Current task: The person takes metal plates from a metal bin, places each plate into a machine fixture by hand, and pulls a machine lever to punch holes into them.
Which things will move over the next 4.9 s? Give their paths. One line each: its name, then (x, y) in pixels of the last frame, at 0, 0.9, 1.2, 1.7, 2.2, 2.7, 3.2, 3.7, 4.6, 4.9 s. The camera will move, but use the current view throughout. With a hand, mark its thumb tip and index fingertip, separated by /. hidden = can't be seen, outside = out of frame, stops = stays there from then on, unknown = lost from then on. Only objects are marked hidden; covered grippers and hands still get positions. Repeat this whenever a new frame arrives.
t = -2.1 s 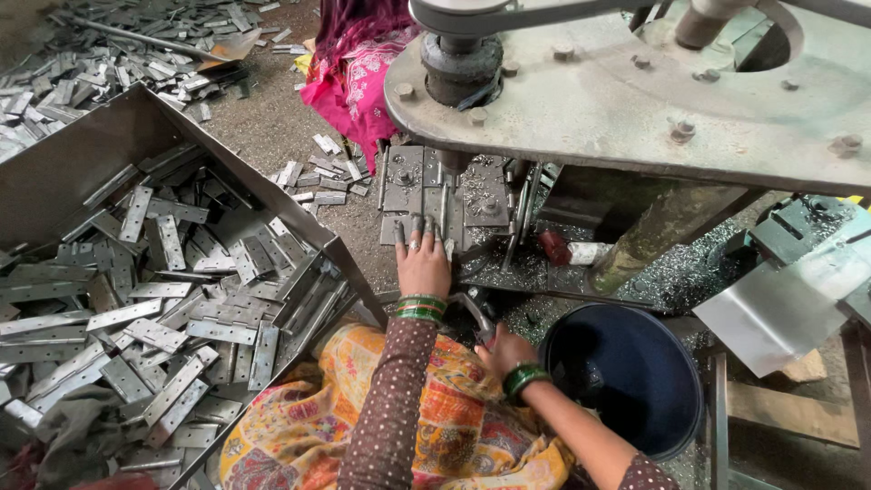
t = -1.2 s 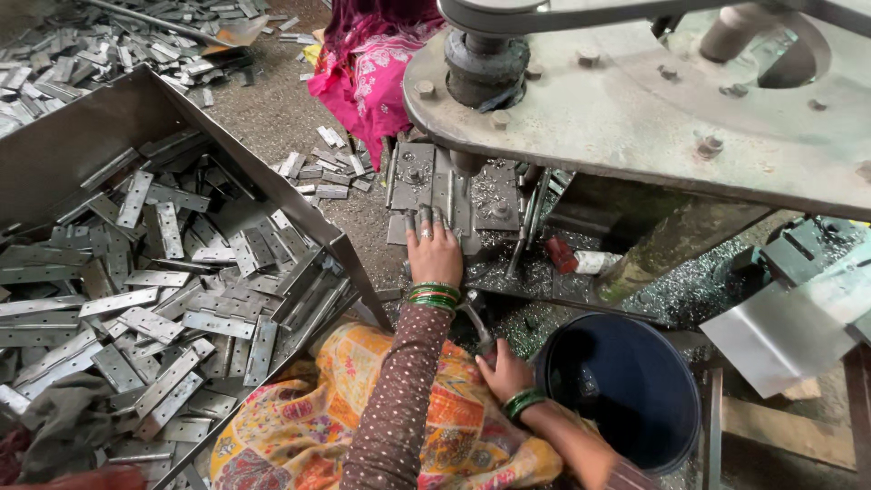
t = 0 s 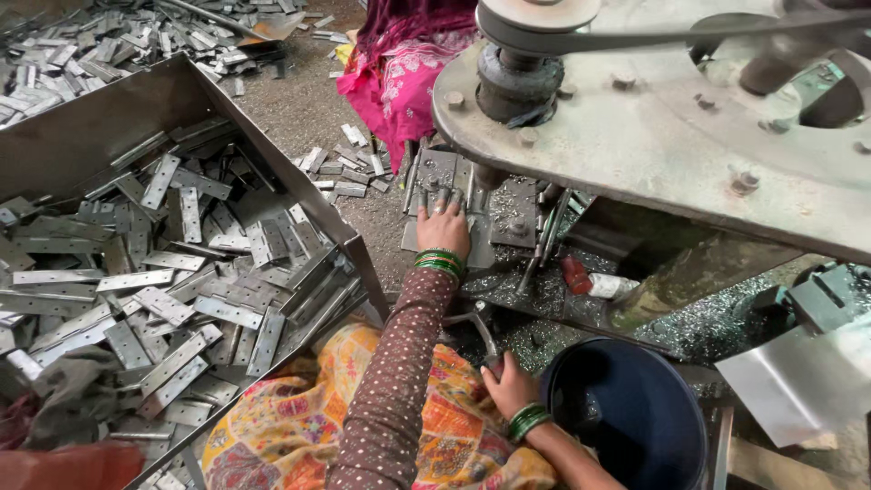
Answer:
bent metal machine lever: (483, 333) (490, 334) (485, 334) (485, 334) (477, 347) (485, 340) (486, 332) (486, 331) (482, 315) (481, 314)
metal hinge plate: (468, 193) (470, 260) (462, 235) (442, 240) (465, 237) (465, 216) (468, 205) (466, 196) hidden hidden
metal hinge plate: hidden hidden hidden hidden hidden hidden hidden hidden (297, 298) (306, 281)
left hand: (459, 221)/(460, 209) (466, 297)/(464, 279) (470, 237)/(469, 232) (441, 257)/(423, 231) (466, 267)/(457, 251) (466, 247)/(459, 234) (464, 242)/(461, 240) (461, 243)/(461, 233) (285, 324)/(264, 309) (284, 305)/(284, 300)
right hand: (481, 366)/(500, 361) (485, 369)/(507, 366) (481, 367)/(503, 361) (482, 369)/(504, 365) (476, 374)/(496, 359) (479, 371)/(499, 367) (483, 369)/(503, 365) (486, 370)/(508, 361) (492, 364)/(516, 357) (492, 359)/(518, 351)

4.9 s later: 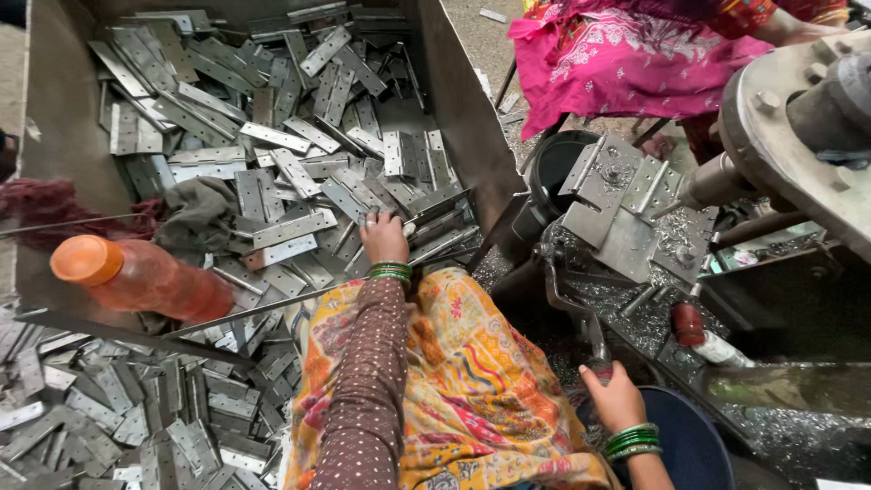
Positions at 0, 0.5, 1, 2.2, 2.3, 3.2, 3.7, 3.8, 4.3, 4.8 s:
bent metal machine lever: (585, 318) (586, 317) (591, 331) (586, 340) (584, 343) (566, 353) (566, 348) (567, 346) (570, 345) (584, 334)
metal hinge plate: (427, 211) (398, 209) (572, 227) (638, 246) (639, 241) (638, 246) (633, 223) (642, 224) (651, 205) (655, 193)
left hand: (399, 225)/(399, 220) (365, 212)/(360, 210) (563, 263)/(566, 256) (620, 290)/(614, 266) (621, 283)/(614, 265) (616, 283)/(608, 273) (616, 261)/(609, 250) (613, 269)/(610, 253) (628, 249)/(624, 238) (629, 234)/(622, 232)
right hand: (583, 367)/(607, 370) (581, 369)/(599, 375) (579, 373)/(596, 378) (576, 372)/(595, 376) (571, 372)/(592, 372) (550, 374)/(571, 371) (554, 374)/(575, 370) (554, 371)/(572, 370) (557, 374)/(573, 375) (573, 377)/(588, 380)

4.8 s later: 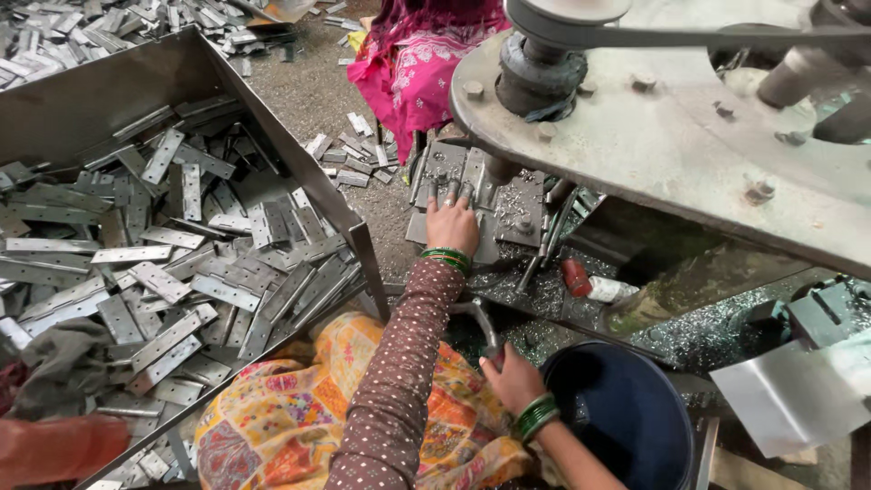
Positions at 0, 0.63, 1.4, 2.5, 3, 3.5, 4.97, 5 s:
metal hinge plate: (475, 178) (477, 226) (444, 219) (470, 228) (471, 209) (475, 195) stops
left hand: (469, 220)/(467, 220) (480, 271)/(469, 255) (476, 238)/(475, 221) (467, 268)/(459, 258) (469, 246)/(465, 233) (473, 237)/(469, 236) (469, 244)/(464, 244) (468, 246)/(464, 245)

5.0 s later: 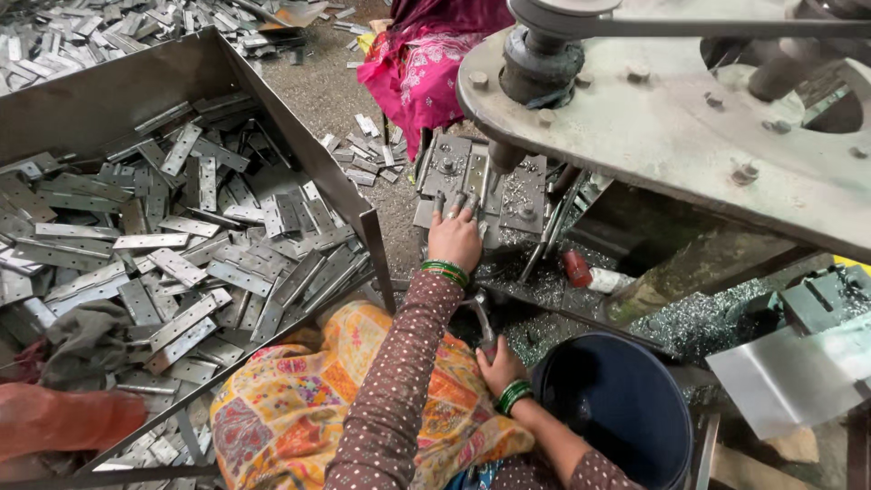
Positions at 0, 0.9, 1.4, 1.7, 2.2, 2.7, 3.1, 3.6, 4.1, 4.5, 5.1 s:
bent metal machine lever: (485, 324) (478, 305) (482, 301) (482, 303) (490, 316) (489, 324) (486, 326) (485, 327) (485, 324) (487, 310) (489, 313)
metal hinge plate: (482, 182) (427, 243) hidden hidden hidden hidden hidden hidden hidden hidden hidden
metal hinge plate: hidden hidden (308, 271) (316, 255) (471, 225) (479, 214) (479, 217) (478, 201) (481, 185) (481, 183) (480, 175)
left hand: (475, 233)/(471, 233) (431, 259)/(427, 242) (293, 293)/(289, 277) (293, 270)/(277, 266) (472, 260)/(449, 227) (479, 247)/(471, 234) (472, 255)/(468, 246) (470, 235)/(467, 225) (477, 225)/(476, 229) (473, 226)/(473, 232) (472, 210)/(472, 213)

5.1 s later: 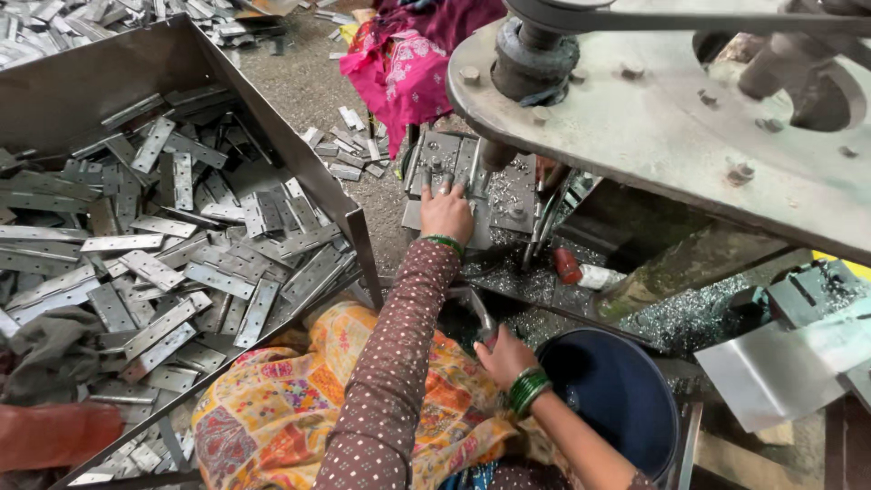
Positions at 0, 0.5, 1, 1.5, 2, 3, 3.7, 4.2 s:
metal hinge plate: (471, 170) (475, 167) (480, 229) (432, 209) (449, 213) (476, 209) stops
left hand: (463, 207)/(462, 209) (469, 201)/(465, 204) (464, 266)/(465, 244) (480, 195)/(471, 193) (452, 241)/(434, 210) (476, 246)/(465, 235) (467, 244)/(465, 236) (465, 234)/(464, 231)

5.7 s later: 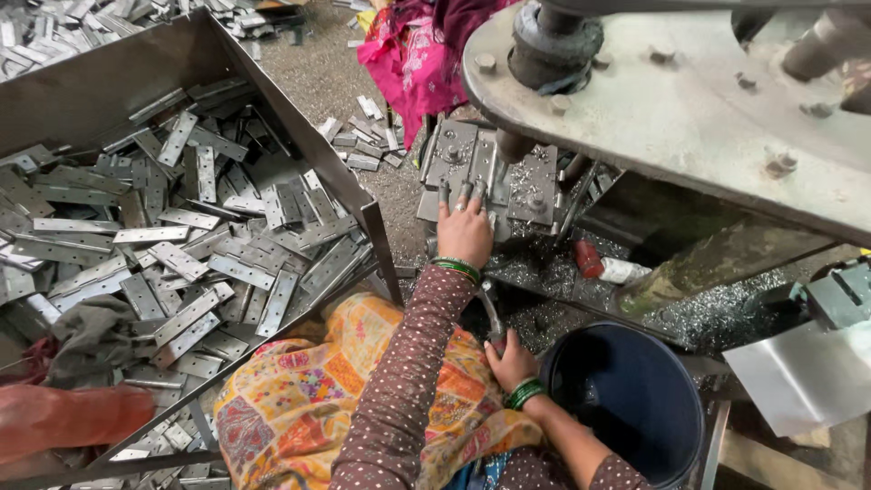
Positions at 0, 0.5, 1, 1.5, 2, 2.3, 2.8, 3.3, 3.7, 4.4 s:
bent metal machine lever: (491, 313) (494, 311) (495, 312) (492, 308) (482, 315) (485, 323) (513, 262) (494, 282) (499, 281) (507, 281)
metal hinge plate: (490, 177) (490, 168) (489, 174) (481, 173) (471, 196) hidden hidden hidden hidden hidden
left hand: (485, 226)/(480, 227) (479, 201)/(476, 206) (485, 205)/(482, 209) (482, 210)/(475, 223) (477, 228)/(471, 224) (388, 306)/(380, 273) (257, 281)/(228, 277) (284, 295)/(282, 292) (300, 295)/(279, 286) (320, 322)/(303, 310)
right hand: (484, 347)/(504, 340) (490, 343)/(509, 338) (489, 346)/(512, 341) (490, 340)/(513, 335) (481, 348)/(500, 337) (492, 368)/(508, 364) (522, 306)/(547, 306) (508, 326)/(528, 326) (512, 327)/(533, 329) (524, 325)/(547, 325)

